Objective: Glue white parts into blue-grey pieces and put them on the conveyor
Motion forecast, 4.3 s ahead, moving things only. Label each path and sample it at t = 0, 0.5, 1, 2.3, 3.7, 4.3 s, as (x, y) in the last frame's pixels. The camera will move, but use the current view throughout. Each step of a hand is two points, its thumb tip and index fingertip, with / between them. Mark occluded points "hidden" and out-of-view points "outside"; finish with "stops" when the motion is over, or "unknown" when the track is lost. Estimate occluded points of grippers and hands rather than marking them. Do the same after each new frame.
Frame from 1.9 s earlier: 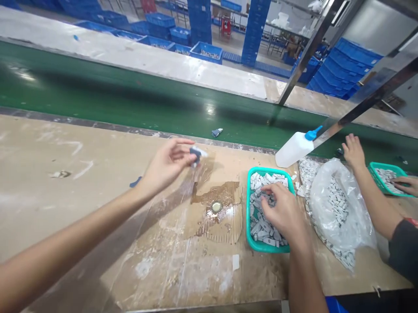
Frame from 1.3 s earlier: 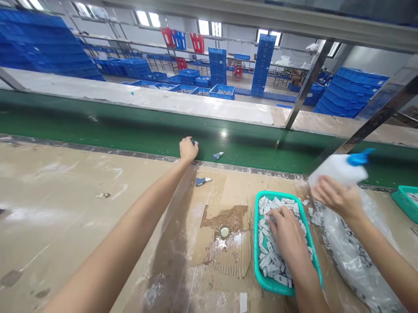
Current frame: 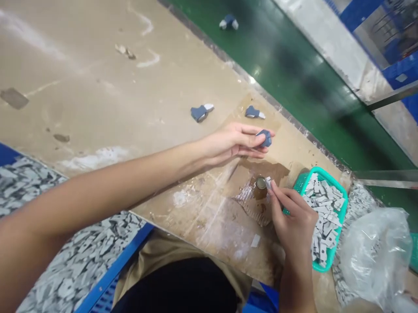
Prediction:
blue-grey plastic piece: (265, 138) (259, 151) (256, 154) (283, 177) (283, 77) outside
small white part: (268, 183) (260, 182) (260, 182) (276, 185) hidden hidden
left hand: (267, 143)/(272, 137) (272, 155)/(274, 150) (271, 159)/(275, 155) (271, 194)/(278, 188) (292, 84)/(282, 72) (262, 127)/(260, 118)
right hand: (275, 193)/(267, 184) (267, 191)/(260, 184) (267, 192)/(260, 185) (286, 200)/(282, 187) (315, 214)/(308, 221) (338, 216)/(326, 210)

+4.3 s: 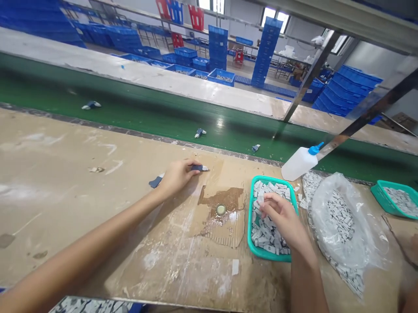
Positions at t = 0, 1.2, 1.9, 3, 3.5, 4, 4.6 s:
blue-grey plastic piece: (198, 168) (202, 187) (210, 209) (206, 202) (175, 125) (162, 125) (162, 125)
blue-grey plastic piece: (256, 148) (256, 148) (256, 148) (256, 148) (256, 148) (204, 133) (211, 184)
small white part: (261, 201) (216, 209) (210, 207) (209, 200) hidden hidden hidden
left hand: (202, 170)/(202, 165) (201, 191)/(204, 181) (208, 212)/(211, 207) (205, 204)/(211, 198) (182, 125)/(177, 122) (206, 139)/(199, 138) (216, 189)/(214, 181)
right hand: (261, 203)/(259, 203) (221, 214)/(214, 209) (221, 214)/(206, 205) (220, 208)/(211, 194) (266, 207)/(263, 204) (261, 203)/(257, 207) (231, 216)/(226, 206)

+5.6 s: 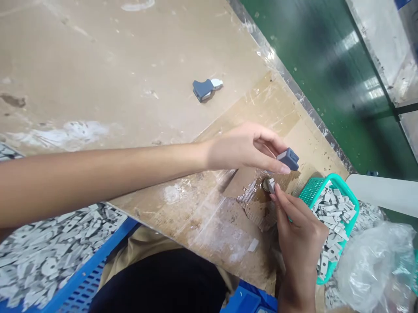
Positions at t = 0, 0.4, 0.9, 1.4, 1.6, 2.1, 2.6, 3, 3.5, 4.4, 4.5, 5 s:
blue-grey plastic piece: (288, 159) (289, 165) (306, 184) (307, 202) (305, 199) (388, 231) (356, 46) outside stops
blue-grey plastic piece: (206, 89) (206, 89) (206, 89) (206, 89) (206, 89) (206, 89) (206, 89) (206, 89) (226, 92) (276, 164) (274, 165) (272, 190)
small white part: (271, 184) (269, 184) (297, 193) (292, 196) (286, 191) hidden hidden hidden hidden hidden hidden hidden
small white part: hidden hidden hidden hidden hidden hidden hidden (329, 235) (282, 190) (270, 184) (270, 185) (297, 200)
left hand: (288, 177)/(293, 164) (287, 180)/(289, 166) (279, 188)/(289, 180) (273, 197)/(291, 201) (282, 201)/(290, 200) (288, 184)/(295, 186) (335, 55)/(336, 40) (271, 40)/(265, 33) (247, 110)/(235, 95) (279, 183)/(278, 163) (276, 183)/(278, 166) (274, 202)/(283, 200)
right hand: (278, 200)/(271, 186) (279, 200)/(271, 186) (301, 211)/(307, 199) (301, 213)/(302, 205) (295, 211)/(293, 196) (345, 232)/(339, 208) (309, 230)/(302, 229) (332, 244)/(323, 232) (289, 197)/(280, 183) (277, 200)/(269, 188) (277, 200)/(269, 187) (300, 213)/(313, 208)

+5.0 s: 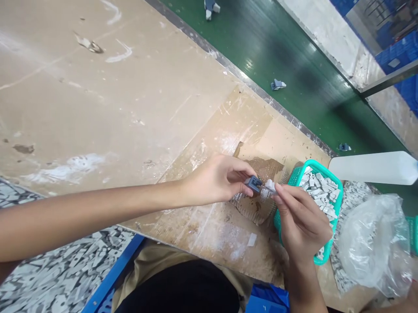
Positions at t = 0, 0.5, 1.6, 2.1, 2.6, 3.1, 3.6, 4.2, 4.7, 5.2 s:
blue-grey plastic piece: (253, 183) (252, 187) (227, 143) (203, 70) outside stops
blue-grey plastic piece: (278, 84) (278, 84) (278, 84) (278, 84) (283, 114) (290, 160) (243, 153) (240, 159) (246, 168) (250, 180)
small white part: (270, 186) (257, 185) hidden hidden hidden hidden hidden hidden hidden hidden
small white part: hidden hidden hidden hidden hidden (276, 188) (258, 179) (253, 179) (270, 179) (257, 181)
left hand: (253, 192)/(260, 189) (247, 193)/(262, 193) (245, 143)/(247, 131) (255, 48)/(237, 25) unknown
right hand: (277, 198)/(278, 188) (272, 200)/(262, 190) (323, 216)/(320, 202) (292, 202)/(291, 204) (301, 204)/(292, 203) (281, 193)/(274, 185) (263, 190)/(260, 182) (262, 189)/(254, 184) (276, 190)/(273, 178) (270, 198)/(260, 184)

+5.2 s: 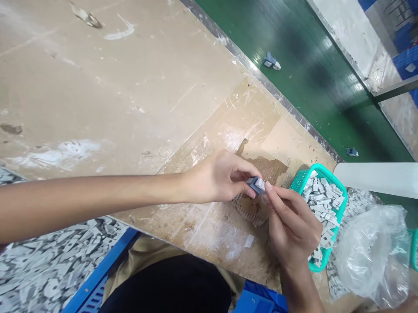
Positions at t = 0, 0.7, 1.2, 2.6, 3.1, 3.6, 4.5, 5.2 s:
blue-grey plastic piece: (257, 184) (292, 164) hidden hidden hidden hidden hidden hidden
blue-grey plastic piece: (272, 62) (272, 62) (272, 62) (265, 158) (268, 160) (262, 176) (254, 185) (234, 165)
small white part: hidden hidden hidden (264, 184) (257, 183) (282, 187) (267, 185) hidden
left hand: (257, 191)/(265, 191) (258, 159)/(259, 147) unknown
right hand: (273, 202)/(265, 188) (334, 207)/(339, 188) (305, 212)/(303, 203) (269, 197)/(263, 184) (264, 196)/(258, 183) (285, 201)/(288, 187) (279, 207)/(264, 189) (364, 215)/(358, 195)

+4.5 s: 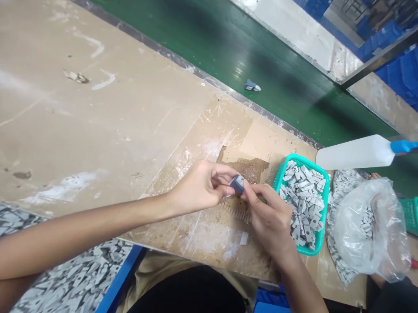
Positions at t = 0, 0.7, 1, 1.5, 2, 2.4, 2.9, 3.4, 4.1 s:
blue-grey plastic piece: (237, 184) (219, 170) (199, 73) (173, 31) stops
blue-grey plastic piece: (252, 86) (252, 86) (252, 86) (247, 107) (242, 125) (232, 158) (206, 161) (207, 169) (198, 181)
small white part: hidden hidden hidden hidden (291, 204) (248, 182) (239, 179) (246, 177) (233, 180)
left hand: (237, 194)/(245, 186) (228, 185)/(234, 168) (237, 84)/(233, 74) (233, 80)/(236, 72) (240, 127)/(235, 121) (230, 162)/(233, 154) (231, 167)/(234, 157) (232, 179)/(232, 170) (233, 190)/(230, 185)
right hand: (253, 197)/(234, 183) (327, 188)/(323, 173) (296, 197)/(291, 188) (284, 195)/(275, 193) (293, 205)/(286, 201) (253, 186)/(247, 178) (244, 189)/(241, 181) (254, 190)/(246, 178) (245, 198)/(230, 183)

